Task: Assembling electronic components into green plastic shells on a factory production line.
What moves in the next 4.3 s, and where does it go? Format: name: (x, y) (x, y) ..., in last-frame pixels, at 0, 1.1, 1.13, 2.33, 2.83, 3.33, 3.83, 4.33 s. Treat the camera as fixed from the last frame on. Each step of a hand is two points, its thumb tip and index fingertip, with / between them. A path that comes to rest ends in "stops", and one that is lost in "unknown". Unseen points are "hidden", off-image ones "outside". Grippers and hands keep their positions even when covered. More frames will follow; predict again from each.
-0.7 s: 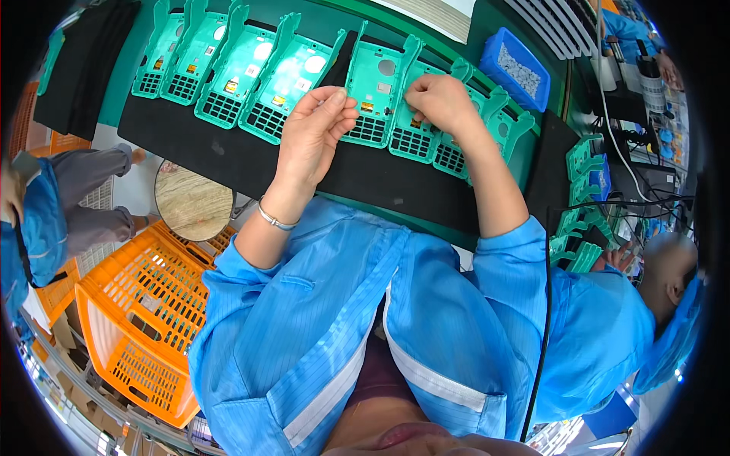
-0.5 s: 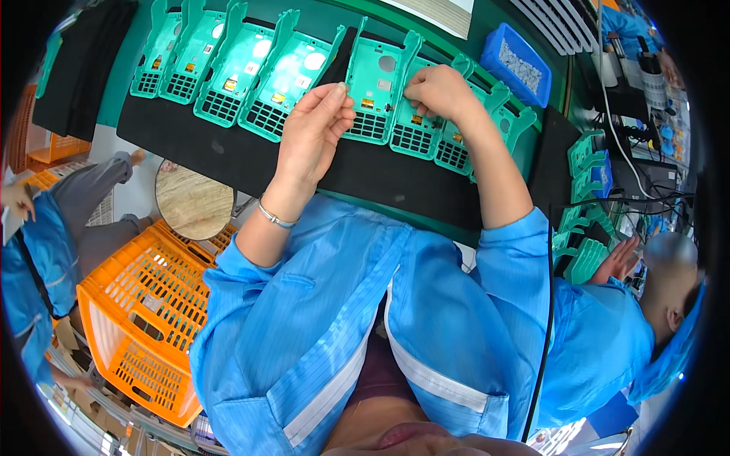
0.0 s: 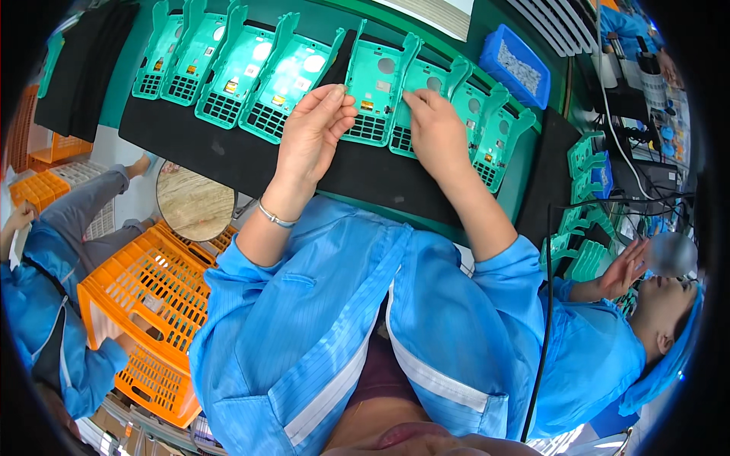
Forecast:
green plastic shell: (574, 220) (574, 220) (574, 220) (574, 220) (574, 220) (574, 220) (559, 212) (554, 209)
green plastic shell: (560, 249) (560, 249) (560, 249) (560, 249) (560, 249) (560, 249) (542, 243) (532, 236)
left hand: (334, 94)/(343, 89) (318, 101)/(336, 91) (315, 102)/(333, 91) (305, 103)/(329, 104) (310, 133)/(317, 115) (314, 137)/(311, 114) (334, 125)/(339, 109) (373, 115)/(380, 107)
right hand: (415, 115)/(408, 96) (368, 83)/(373, 82) (366, 82)/(372, 82) (368, 105)/(356, 83) (479, 125)/(479, 110) (552, 208)/(559, 200) (565, 220)/(576, 228) (571, 224)/(576, 224)

